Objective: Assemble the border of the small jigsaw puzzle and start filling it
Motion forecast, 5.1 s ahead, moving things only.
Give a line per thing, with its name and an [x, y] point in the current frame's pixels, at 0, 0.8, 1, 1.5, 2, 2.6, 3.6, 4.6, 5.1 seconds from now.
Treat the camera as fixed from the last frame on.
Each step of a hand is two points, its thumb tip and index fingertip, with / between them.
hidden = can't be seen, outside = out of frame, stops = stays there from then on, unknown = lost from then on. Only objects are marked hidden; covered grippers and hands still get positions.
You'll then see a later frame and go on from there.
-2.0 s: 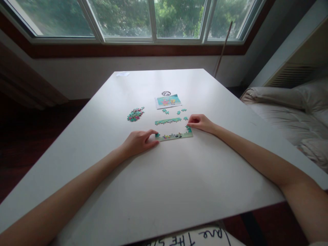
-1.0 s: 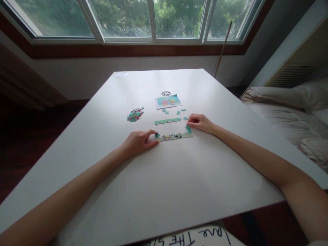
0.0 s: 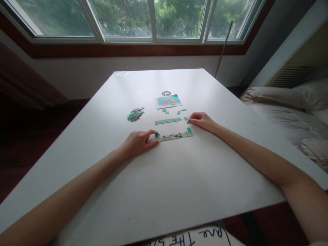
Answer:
teal jigsaw piece: [189, 122] [188, 121] [187, 121] [188, 122] [188, 122] [190, 119] [193, 118] [184, 120] [182, 121]
right hand: [188, 121]/[190, 122] [188, 121]/[187, 120] [188, 123]/[187, 121] [190, 123]/[189, 121] [190, 122]/[187, 121] [192, 120]/[187, 120] [193, 114]/[191, 115] [185, 118]/[182, 120] [182, 117]/[179, 119]

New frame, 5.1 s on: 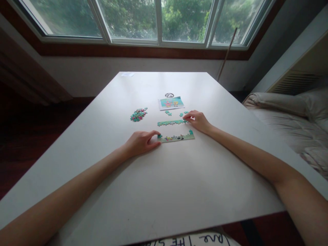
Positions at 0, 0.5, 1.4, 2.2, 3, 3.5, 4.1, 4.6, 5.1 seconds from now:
right hand: [186, 119]/[183, 120] [187, 119]/[184, 120] [187, 118]/[183, 120] [192, 116]/[189, 116] [191, 122]/[191, 120] [191, 122]/[190, 120] [190, 122]/[190, 120] [191, 122]/[189, 122] [190, 122]/[188, 119]

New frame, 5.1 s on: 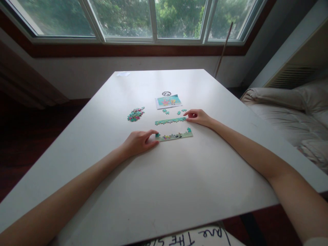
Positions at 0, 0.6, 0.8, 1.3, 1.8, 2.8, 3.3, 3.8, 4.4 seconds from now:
right hand: [186, 120]/[184, 117] [186, 119]/[186, 118] [186, 119]/[186, 118] [188, 119]/[185, 119] [189, 119]/[185, 120] [189, 120]/[184, 120] [190, 115]/[186, 114] [189, 114]/[187, 113] [190, 115]/[189, 111]

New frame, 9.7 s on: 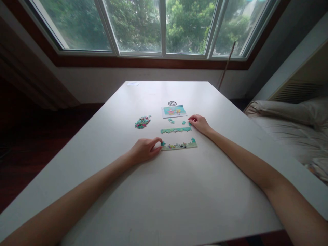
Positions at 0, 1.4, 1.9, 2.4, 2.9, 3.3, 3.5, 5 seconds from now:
teal jigsaw piece: [170, 120] [168, 120] [169, 123] [181, 131] [181, 131] [179, 133] [180, 133] [192, 131]
right hand: [190, 121]/[188, 121] [169, 121]/[166, 118] [169, 122]/[169, 123] [182, 131]/[179, 129] [183, 132]/[182, 131] [181, 135]/[182, 133] [181, 135]/[182, 133] [194, 133]/[193, 131]

